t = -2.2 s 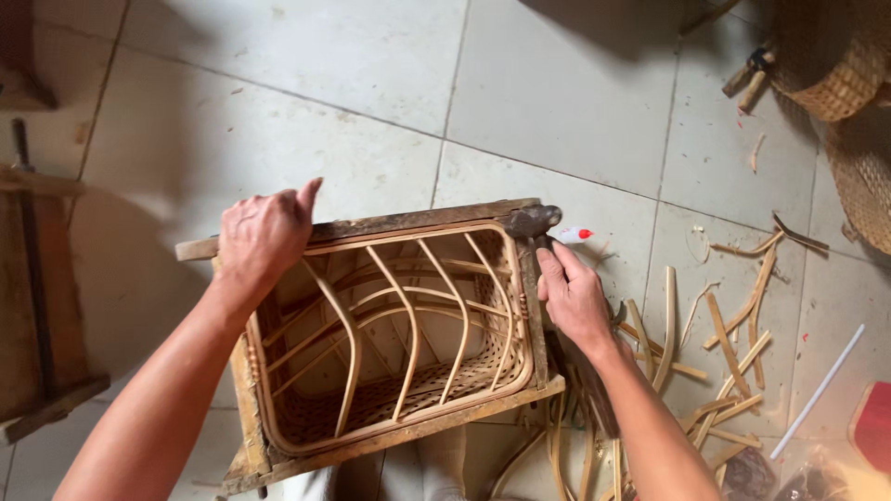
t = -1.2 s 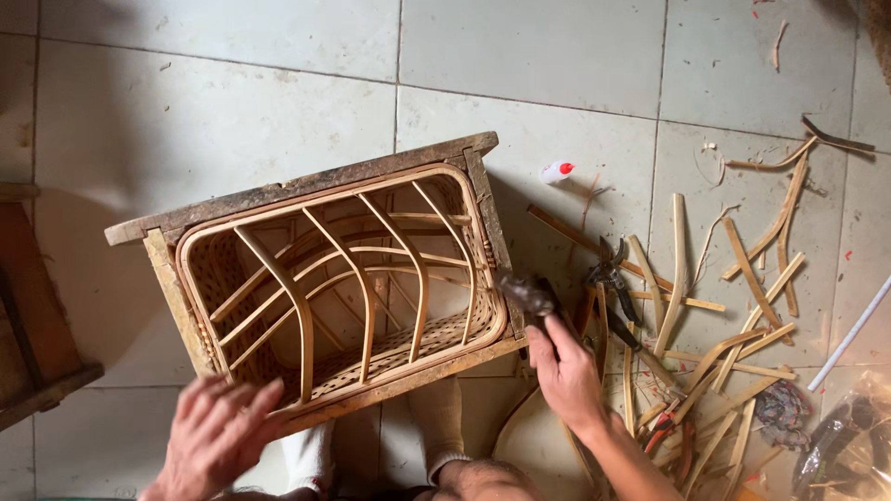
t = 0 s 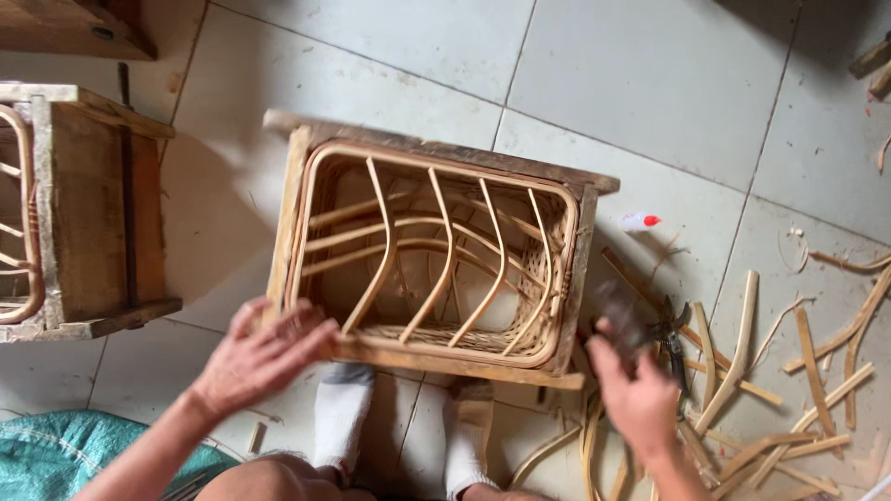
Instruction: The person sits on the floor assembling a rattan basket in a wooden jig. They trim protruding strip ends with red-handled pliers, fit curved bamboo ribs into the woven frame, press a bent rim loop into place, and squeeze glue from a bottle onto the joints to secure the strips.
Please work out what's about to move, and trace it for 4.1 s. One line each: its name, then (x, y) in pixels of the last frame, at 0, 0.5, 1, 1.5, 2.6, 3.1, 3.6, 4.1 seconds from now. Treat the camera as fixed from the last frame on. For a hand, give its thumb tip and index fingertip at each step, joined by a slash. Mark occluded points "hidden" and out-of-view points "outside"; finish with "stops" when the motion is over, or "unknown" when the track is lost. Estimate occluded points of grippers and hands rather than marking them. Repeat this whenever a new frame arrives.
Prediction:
wooden jig with rattan basket: (434, 260) (430, 204) (425, 223) (431, 222) (447, 211) (443, 203) (444, 202) (431, 216)
hammer: (638, 369) (639, 238) (570, 381) (623, 330) (380, 230) (402, 298) (439, 322) (624, 376)
left hand: (320, 351)/(335, 314) (361, 270)/(335, 234) (340, 185)/(328, 143) (335, 292)/(325, 252) (370, 366)/(317, 286) (375, 366)/(318, 283) (371, 367)/(315, 285) (371, 380)/(361, 332)
right hand: (591, 351)/(596, 337) (613, 178)/(620, 188) (556, 359)/(549, 351) (598, 317)/(596, 302) (344, 229)/(347, 201) (376, 297)/(369, 265) (419, 329)/(414, 302) (614, 372)/(599, 378)

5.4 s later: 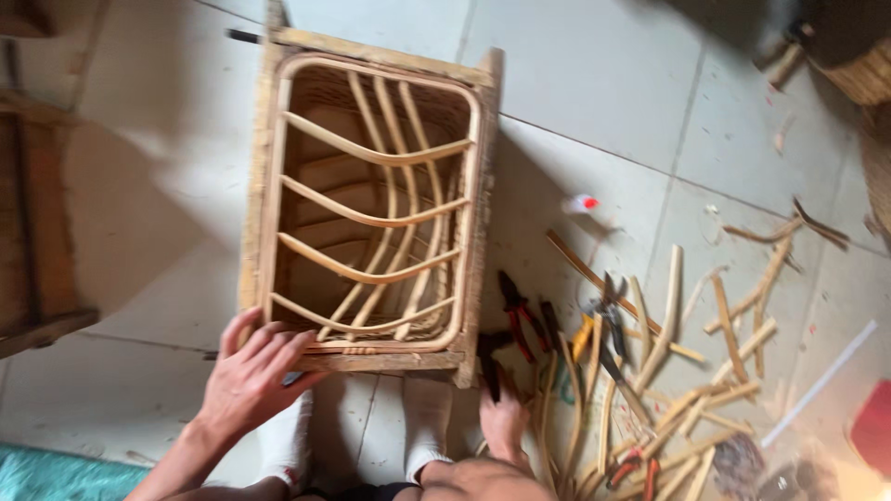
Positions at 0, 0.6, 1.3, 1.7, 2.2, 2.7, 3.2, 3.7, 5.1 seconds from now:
wooden jig with rattan basket: (370, 206) (390, 201) (382, 186) (383, 184) (383, 185) (384, 194) (389, 199) (390, 196) (379, 202)
red-handled pliers: (519, 315) (521, 306) (366, 320) (351, 315) (346, 317) (381, 303) (369, 224) (359, 225) (542, 343)
left hand: (322, 369)/(309, 329) (267, 321)/(260, 294) (300, 320)/(283, 282) (314, 312)/(289, 270) (315, 312)/(291, 272) (305, 307)/(287, 268) (307, 246)/(289, 216) (306, 248)/(291, 218) (302, 376)/(335, 343)
right hand: (478, 360)/(495, 336) (516, 321)/(537, 297) (404, 356)/(412, 337) (390, 347)/(407, 333) (385, 351)/(395, 326) (420, 332)/(436, 324) (410, 249)/(419, 240) (401, 245)/(404, 236) (575, 380)/(557, 340)

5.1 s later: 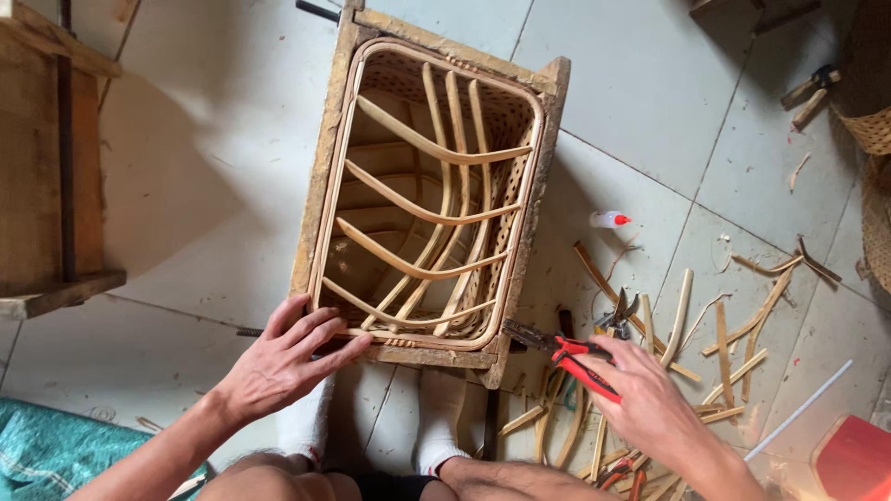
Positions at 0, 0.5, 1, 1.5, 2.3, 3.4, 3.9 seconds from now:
wooden jig with rattan basket: (425, 198) (424, 203) (421, 210) (414, 214) (421, 204) (426, 200) (422, 171)
red-handled pliers: (564, 352) (564, 352) (575, 326) (581, 171) (542, 337) (538, 390) (540, 366)
left hand: (329, 362)/(370, 333) (333, 359)/(367, 330) (342, 358)/(346, 312) (333, 361)/(338, 318) (331, 365)/(340, 318) (330, 352)/(373, 329) (316, 314)/(319, 281)
right hand: (591, 391)/(577, 351) (570, 384)/(566, 360) (574, 357)/(570, 350) (576, 211)/(617, 175) (538, 351)/(569, 324) (540, 412)/(562, 379) (557, 403)/(545, 388)

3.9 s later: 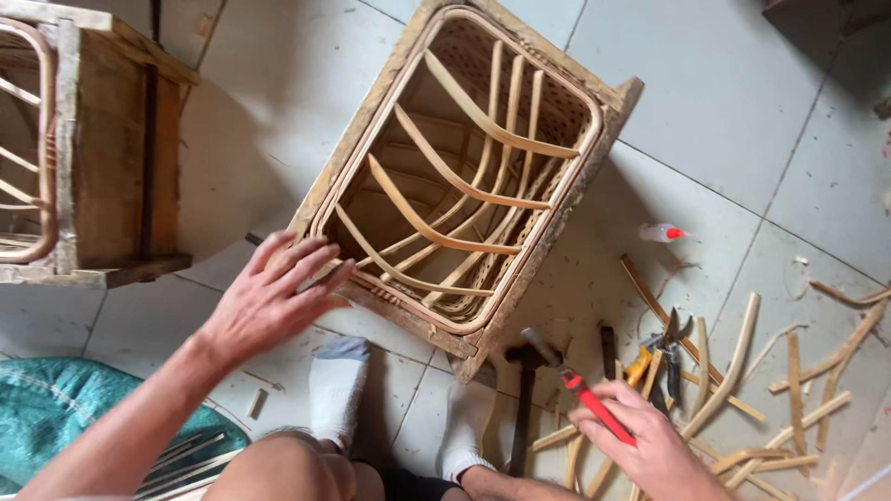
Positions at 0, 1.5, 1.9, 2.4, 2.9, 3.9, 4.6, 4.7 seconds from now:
red-handled pliers: (576, 385) (508, 360) (514, 359) (511, 357) (528, 346) (501, 262) (403, 200) (522, 185)
left hand: (350, 310)/(354, 278) (389, 293)/(383, 322) (388, 294)/(377, 322) (387, 292)/(384, 318) (361, 317)/(345, 315) (293, 204)/(318, 198) (306, 208)/(316, 203) (329, 220)/(316, 199)
right hand: (593, 428)/(581, 410) (536, 402)/(543, 395) (535, 397)/(542, 391) (540, 398)/(545, 387) (552, 385)/(560, 377) (549, 301)/(554, 286) (481, 242)/(491, 231) (556, 238)/(562, 230)

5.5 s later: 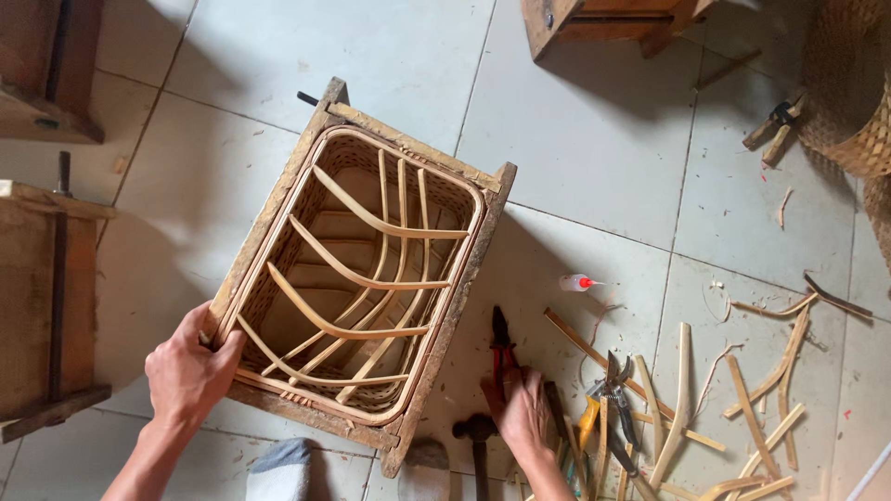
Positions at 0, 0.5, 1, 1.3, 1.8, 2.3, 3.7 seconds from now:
wooden jig with rattan basket: (355, 274) (367, 286) (380, 299) (377, 304) (335, 238) (344, 263) (323, 288)
red-handled pliers: (503, 354) (484, 344) stops
left hand: (240, 327)/(213, 297) (258, 350)/(232, 321) (267, 335)/(242, 307) (311, 210)/(275, 195) (438, 251)/(439, 235) (281, 406)/(276, 362) outside/(123, 492)
right hand: (487, 372)/(508, 353) (452, 362)/(473, 324) (469, 386)/(504, 337) (469, 439)/(511, 395) (500, 346)/(504, 300) (517, 328)/(523, 288) unknown

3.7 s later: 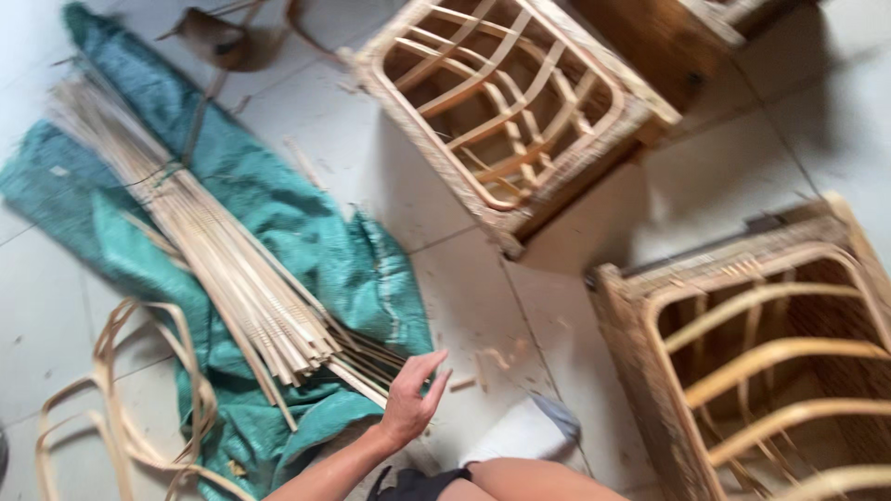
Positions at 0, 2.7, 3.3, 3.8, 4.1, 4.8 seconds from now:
bent rattan rim loop: (118, 404) hidden outside outside outside outside
left hand: (452, 371)/(450, 343) (571, 403)/(610, 415) outside outside outside (699, 464)/(753, 495)

